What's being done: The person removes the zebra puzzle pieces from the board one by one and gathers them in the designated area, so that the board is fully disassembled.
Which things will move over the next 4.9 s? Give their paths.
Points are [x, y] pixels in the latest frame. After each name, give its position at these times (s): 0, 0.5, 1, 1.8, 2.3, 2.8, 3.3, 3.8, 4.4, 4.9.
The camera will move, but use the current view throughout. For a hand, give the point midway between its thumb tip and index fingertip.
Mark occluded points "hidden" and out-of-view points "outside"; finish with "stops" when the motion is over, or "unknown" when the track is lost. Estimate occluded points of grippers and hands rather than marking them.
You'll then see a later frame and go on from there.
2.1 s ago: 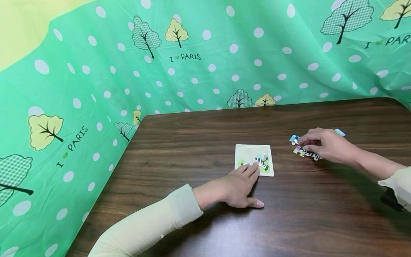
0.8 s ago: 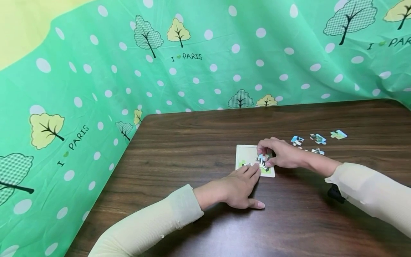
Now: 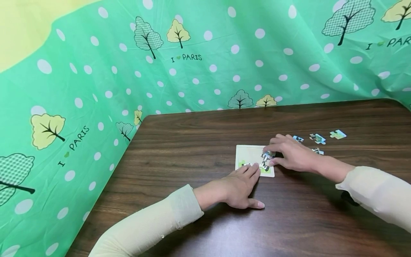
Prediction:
zebra body puzzle piece with blue sky: [268, 156] [306, 144] [340, 145] stops
green corner puzzle piece: [243, 164] [243, 164] [243, 164] [243, 164] [243, 164] [243, 164] [243, 165] [243, 165] [246, 159] [282, 155]
right hand: [274, 159] [313, 147] [346, 145] [322, 145] [276, 150] [251, 163] [251, 164] [250, 165] [253, 155] [289, 153]

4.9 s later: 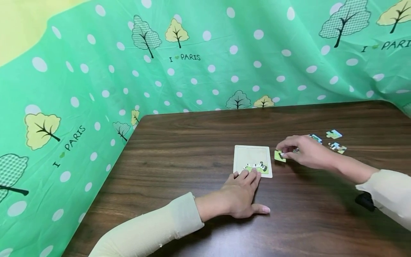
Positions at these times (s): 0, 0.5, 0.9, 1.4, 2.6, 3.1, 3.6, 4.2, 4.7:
green corner puzzle piece: [280, 156] [300, 164] [302, 167] stops
green edge puzzle piece with zebra legs: [252, 167] [252, 167] [252, 167] [252, 167] [251, 168] [252, 165] [268, 159] [330, 165] [330, 167]
right hand: [287, 153] [308, 162] [309, 163] [282, 158] [259, 168] [256, 161] [274, 154] [333, 159] [326, 159]

